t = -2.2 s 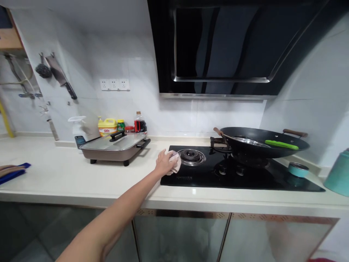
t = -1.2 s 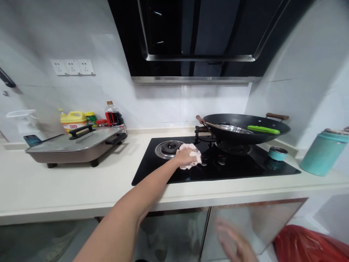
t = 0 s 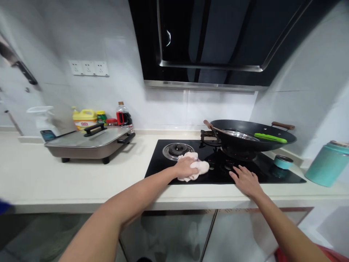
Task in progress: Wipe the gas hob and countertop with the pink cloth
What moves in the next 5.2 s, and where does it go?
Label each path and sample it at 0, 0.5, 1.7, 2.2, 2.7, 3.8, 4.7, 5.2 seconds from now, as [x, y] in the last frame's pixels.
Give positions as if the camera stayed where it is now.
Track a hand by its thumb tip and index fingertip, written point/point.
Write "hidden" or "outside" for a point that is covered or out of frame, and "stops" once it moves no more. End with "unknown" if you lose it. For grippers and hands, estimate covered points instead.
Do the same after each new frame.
pink cloth: [192, 167] [182, 184] [250, 171] [230, 158] [217, 158] [199, 157] [248, 165] [252, 168]
left hand: [199, 172]/[197, 163] [186, 198]/[188, 177] [157, 205]/[163, 180] [154, 206]/[162, 181] [157, 207]/[162, 181] [156, 207]/[163, 181] unknown
right hand: [231, 172]/[233, 167] [227, 174]/[222, 172] [245, 166]/[245, 162] [224, 155]/[224, 156] [214, 162]/[219, 166] [198, 163]/[197, 159] [248, 159]/[247, 153] [245, 160]/[243, 158]

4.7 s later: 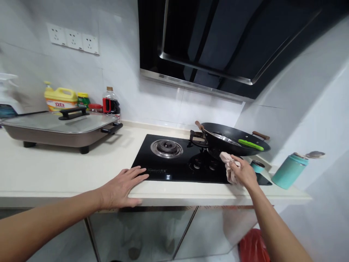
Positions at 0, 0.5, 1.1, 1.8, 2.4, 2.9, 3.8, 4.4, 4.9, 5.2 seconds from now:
pink cloth: [230, 167] [232, 170] [221, 178] [216, 173] [197, 157] [201, 162] [209, 173] [215, 182] [207, 182] [239, 178]
right hand: [230, 162]/[230, 157] [228, 162]/[226, 161] [220, 180]/[219, 178] [218, 163]/[218, 166] [200, 155]/[204, 153] [208, 174]/[207, 170] unknown

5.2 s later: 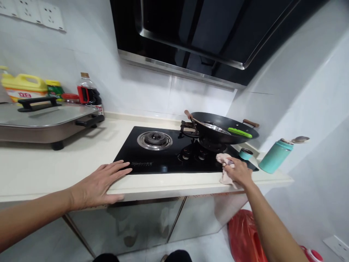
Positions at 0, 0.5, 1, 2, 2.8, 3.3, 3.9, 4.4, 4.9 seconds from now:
pink cloth: [227, 167] [249, 178] [168, 184] [193, 183] [155, 210] [222, 198] [221, 198] [176, 232] [166, 246]
left hand: [120, 194]/[131, 171] [122, 196]/[133, 171] [124, 195]/[132, 170] [124, 197]/[129, 172] [124, 197]/[129, 173] [123, 196]/[129, 172] [125, 196]/[129, 172] [146, 238]/[153, 215] [166, 234]/[167, 204]
right hand: [225, 165]/[226, 160] [248, 174]/[255, 173] [161, 191]/[166, 178] [194, 198]/[194, 181] [162, 219]/[153, 208] [221, 204]/[222, 194] [214, 198]/[219, 195] [177, 234]/[181, 210] [175, 246]/[178, 214]

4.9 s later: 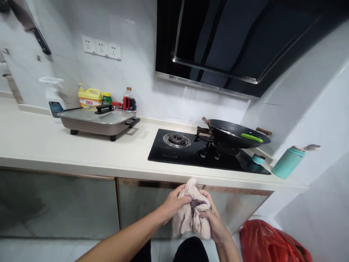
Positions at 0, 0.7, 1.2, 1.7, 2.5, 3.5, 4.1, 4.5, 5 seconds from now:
pink cloth: [192, 210] [185, 161] [190, 159] [193, 145] [190, 156] [159, 150] [201, 167] [210, 176] [167, 172]
left hand: [193, 200]/[191, 185] [171, 157]/[174, 149] [200, 166]/[194, 158] [198, 148]/[199, 143] [198, 160]/[194, 154] [166, 150]/[163, 147] [214, 178]/[208, 166] [218, 190]/[216, 177] [169, 187]/[173, 168]
right hand: [199, 209]/[199, 192] [212, 167]/[204, 162] [222, 166]/[221, 166] stops

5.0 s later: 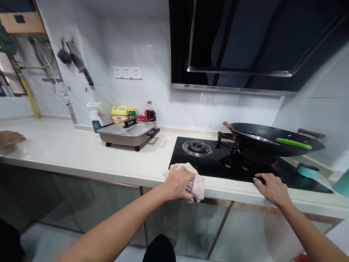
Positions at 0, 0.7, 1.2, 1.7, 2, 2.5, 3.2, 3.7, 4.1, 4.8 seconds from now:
pink cloth: [189, 183] [163, 181] [221, 190] [211, 185] [234, 188] [265, 180] [201, 183] [206, 165] [193, 167] [224, 153]
left hand: [193, 200]/[195, 178] [165, 193]/[169, 175] [228, 209]/[232, 188] [174, 168]/[174, 160] [166, 164]/[165, 163] [170, 167]/[168, 168] stops
right hand: [256, 178]/[256, 177] [260, 177]/[258, 175] [223, 202]/[225, 177] [201, 194]/[197, 175] [229, 192]/[227, 179] [259, 172]/[264, 168] [195, 173]/[190, 166] [196, 158]/[199, 156] [186, 162]/[184, 157] [221, 148]/[225, 147]

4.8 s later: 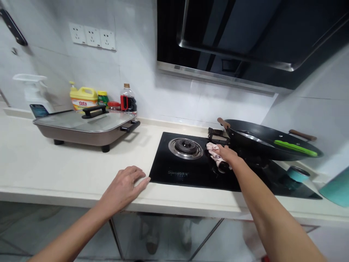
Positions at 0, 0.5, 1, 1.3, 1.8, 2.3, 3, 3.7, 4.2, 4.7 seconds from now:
pink cloth: [215, 154] [225, 156] [220, 154] [218, 152] [198, 158] [235, 183] [232, 169] [230, 158] [238, 170] [252, 190]
right hand: [213, 149]/[216, 147] [230, 157]/[224, 149] unknown

